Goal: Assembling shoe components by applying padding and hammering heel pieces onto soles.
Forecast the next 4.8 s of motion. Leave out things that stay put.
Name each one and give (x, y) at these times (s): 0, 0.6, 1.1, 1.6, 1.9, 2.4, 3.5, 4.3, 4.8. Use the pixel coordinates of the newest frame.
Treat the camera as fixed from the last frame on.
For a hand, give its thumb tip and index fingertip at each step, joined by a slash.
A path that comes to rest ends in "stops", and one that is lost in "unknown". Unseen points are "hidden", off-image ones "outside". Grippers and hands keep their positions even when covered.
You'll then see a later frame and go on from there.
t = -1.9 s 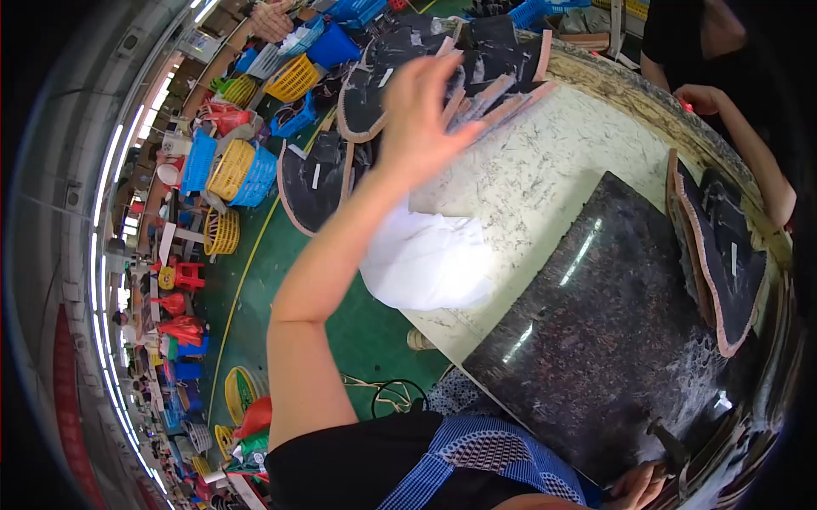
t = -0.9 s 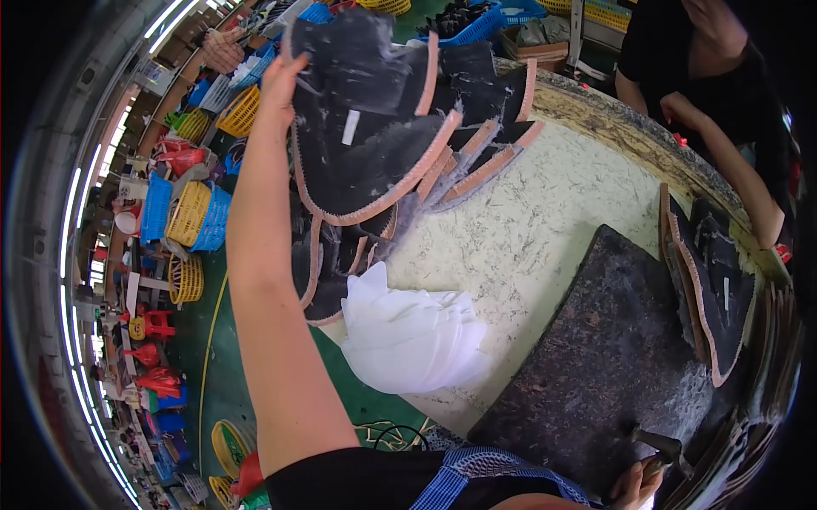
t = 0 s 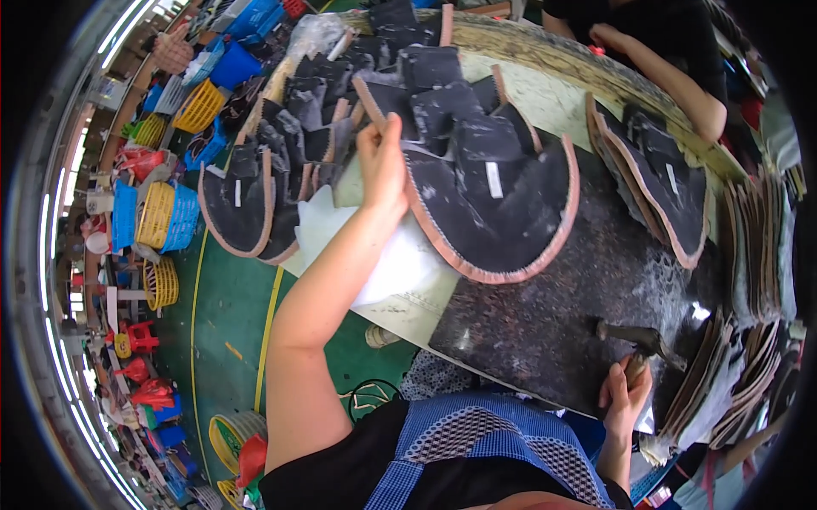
metal cobbler's hammer: (642, 342) (661, 359) (649, 269) (466, 158) (536, 190) (639, 386) (595, 403) (601, 404) (592, 402)
black shoe upper with tan trim: (493, 198) (487, 218) (492, 281) (444, 279) (435, 388) (534, 424) (541, 412) stops
black shoe upper with tan trim: (466, 105) (496, 115) (496, 115) (439, 191) (455, 201) stops
black shoe upper with tan trim: (408, 83) (427, 104) stops
left hand: (391, 116)/(389, 122) (478, 159)/(463, 137) (449, 239)/(439, 222) (307, 290)/(278, 286) (368, 250)/(384, 174) (555, 359)/(567, 347) (547, 350)/(563, 342) (538, 364)/(555, 354) (533, 359)/(549, 348)
right hand: (618, 363)/(623, 371) (633, 382)/(634, 385) (628, 294)/(618, 299) (483, 208)/(500, 205) (528, 213)/(518, 226) (584, 418)/(604, 400) (588, 412)/(591, 399) (588, 399)/(601, 390) (586, 402)/(598, 389)

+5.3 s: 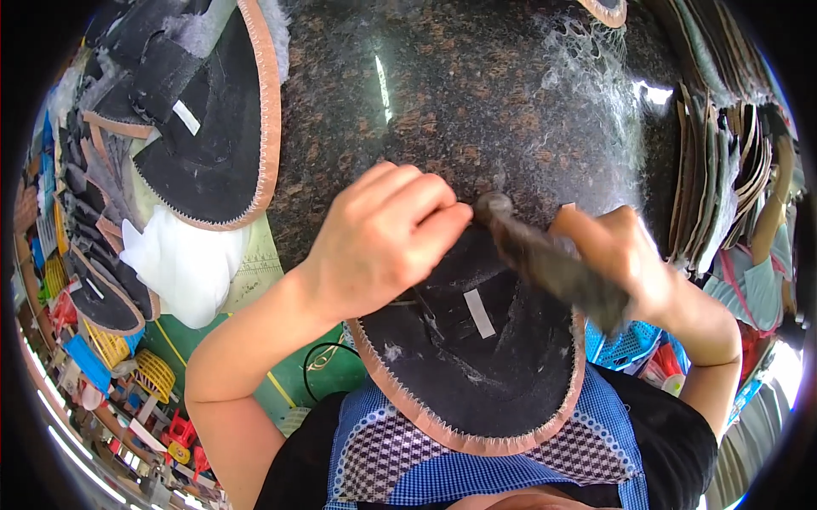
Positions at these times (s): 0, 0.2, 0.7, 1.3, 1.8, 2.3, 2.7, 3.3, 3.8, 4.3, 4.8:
metal cobbler's hammer: (555, 263) (590, 197) (584, 202) (529, 281) (510, 285) (517, 271) (511, 283) (532, 262) (493, 295) (612, 159) (577, 243)
black shoe upper with tan trim: (477, 328) (477, 326) (479, 332) (481, 339) (485, 341) (497, 338) (502, 338) (514, 331) (509, 333) (504, 316) (495, 323)
left hand: (444, 227)/(454, 211) (437, 240)/(448, 216) (415, 245)/(429, 230) (410, 262)/(417, 247) (401, 270)/(409, 248) (405, 269)/(405, 245) (411, 269)/(404, 250) (421, 267)/(412, 254) (414, 272)/(413, 266) (437, 262)/(422, 242) (458, 250)/(460, 233)
right hand: (563, 256)/(564, 235) (560, 246)/(559, 214) (541, 249)/(559, 217) (532, 269)/(539, 242) (514, 271)/(518, 246) (506, 274)/(511, 250) (506, 270)/(508, 256) (528, 281)/(524, 262) (504, 279)/(506, 258) (561, 218)/(552, 204) (555, 265)/(552, 242)

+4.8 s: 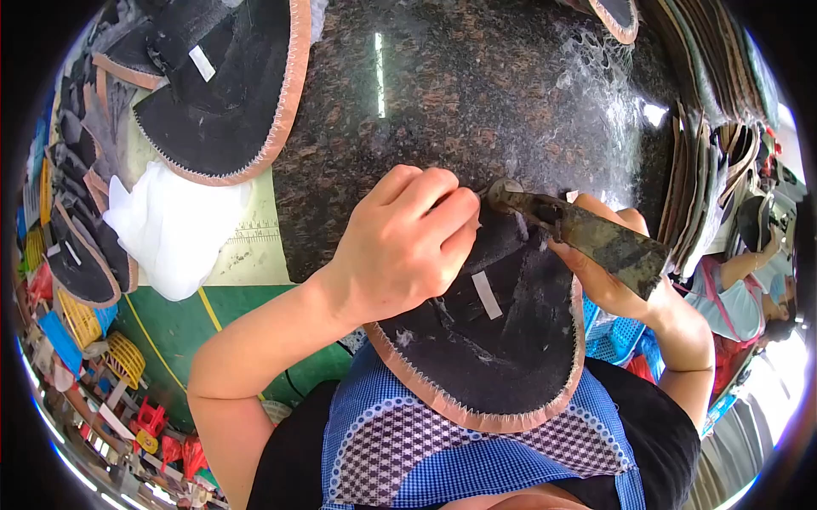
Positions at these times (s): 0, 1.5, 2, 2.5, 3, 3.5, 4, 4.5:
metal cobbler's hammer: (577, 231) (708, 196) (659, 121) (587, 131) (584, 258) (588, 218) (556, 218) (562, 221)
black shoe upper with tan trim: (488, 311) outside outside stops
black shoe upper with tan trim: (217, 79) (217, 79) (207, 68) (413, 257) (454, 303) (467, 282) (475, 302) (483, 304)
left hand: (463, 231)/(467, 212) outside (117, 110)/(108, 82) (344, 202)/(335, 120) (461, 214)/(461, 201) (456, 166)/(464, 149) (433, 180)/(457, 162) (430, 193)/(448, 175)
right hand: (556, 251)/(554, 229) (702, 223)/(686, 215) (640, 160)/(623, 182) (617, 191)/(527, 149) (538, 304)/(546, 257) (571, 249)/(575, 216) (552, 230)/(547, 199) (538, 239)/(554, 204)

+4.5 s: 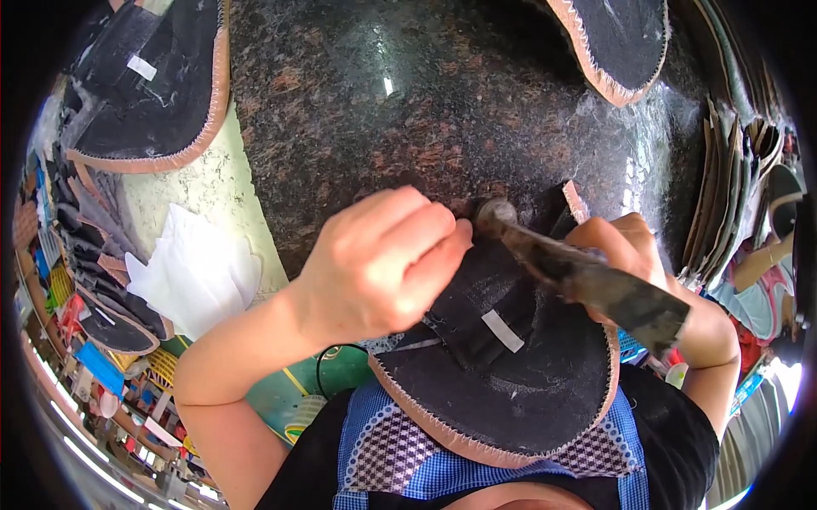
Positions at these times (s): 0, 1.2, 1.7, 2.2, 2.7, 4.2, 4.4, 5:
metal cobbler's hammer: (581, 273) (559, 290) (577, 259) (577, 257) (557, 291) (525, 300) (553, 281) (536, 277)
black shoe upper with tan trim: (502, 344) (510, 342) (507, 326) (510, 326) (512, 329) (529, 332) (534, 324) (548, 315)
left hand: (443, 248)/(457, 236) (439, 264)/(449, 247) (446, 241)/(463, 223) (432, 254)/(447, 235) (430, 255)/(438, 235) (414, 272)/(410, 257) (418, 275)/(414, 260) (430, 279)/(420, 265)
right hand: (555, 292)/(573, 255) (554, 281)/(565, 256) (573, 251)/(583, 236) (564, 263)/(570, 238) (551, 287)/(564, 256) (530, 286)/(530, 263) (525, 291)/(525, 265) (520, 292)/(522, 260)

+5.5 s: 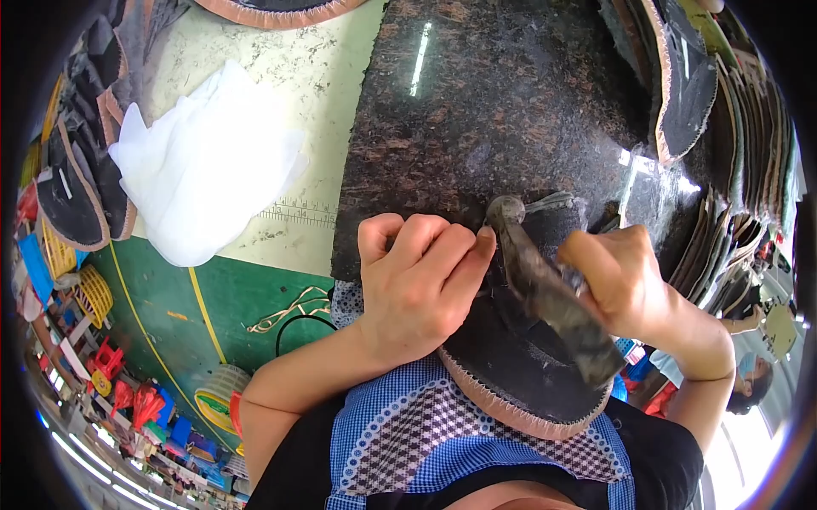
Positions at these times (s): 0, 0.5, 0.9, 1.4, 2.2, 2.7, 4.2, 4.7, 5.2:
metal cobbler's hammer: (551, 291) (670, 249) (741, 313) (722, 279) (732, 280) (626, 301) (580, 318) (575, 320) (588, 304)
black shoe upper with tan trim: (526, 329) (530, 304) (667, 277) (719, 117) (687, 154) stops
black shoe upper with tan trim: (278, 9) (278, 9) (278, 9) (278, 9) (568, 257) (470, 346) (478, 359) (481, 356) (485, 354)
left hand: (469, 256)/(480, 245) (484, 254)/(482, 188) (687, 220)/(722, 128) unknown
right hand: (565, 282)/(573, 260) (622, 271)/(621, 242) (729, 321)/(708, 322) (710, 298)/(695, 292) (714, 320)/(678, 268) (579, 326)/(593, 317) (563, 313)/(583, 300) (568, 313)/(584, 295) (576, 303)/(589, 289)

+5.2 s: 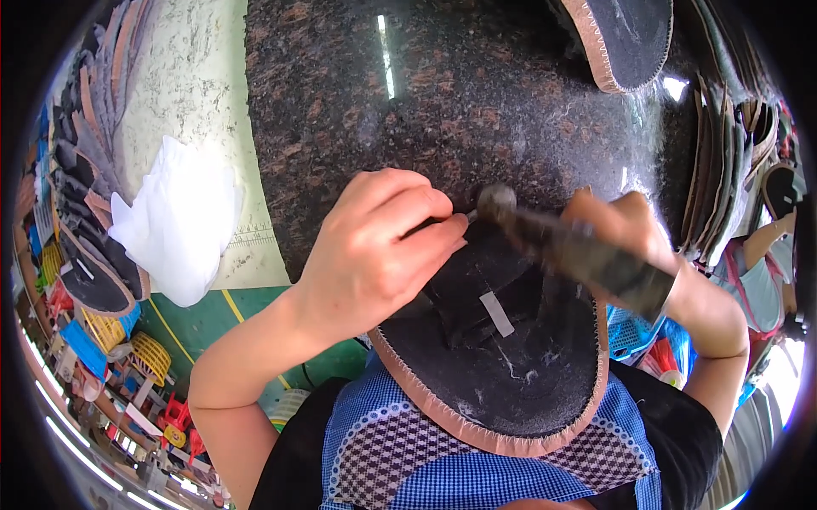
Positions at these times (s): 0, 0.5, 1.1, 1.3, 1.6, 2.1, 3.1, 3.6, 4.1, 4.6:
metal cobbler's hammer: (578, 252) (581, 249) (586, 195) (578, 233) (580, 211) (570, 230) (542, 256) (555, 244) (571, 196) (548, 211)
black shoe upper with tan trim: (497, 329) (496, 321) (492, 322) (493, 325) (493, 325) (497, 325) (508, 321) (512, 316) (502, 302) (508, 302)
left hand: (444, 241)/(456, 223) (451, 221)/(463, 197) (432, 232)/(444, 215) (419, 250)/(429, 236) (416, 246)/(424, 224) (412, 252)/(413, 226) (423, 257)/(413, 234) (424, 255)/(409, 236) (427, 228)/(416, 222) (430, 231)/(420, 222)
right hand: (564, 255)/(574, 235) (566, 260)/(577, 231) (563, 243)/(566, 221) (555, 247)/(559, 223) (543, 255)/(548, 220) (529, 270)/(531, 232) (517, 269)/(523, 234) (546, 267)/(545, 255) (528, 239)/(517, 215) (519, 237)/(507, 224)

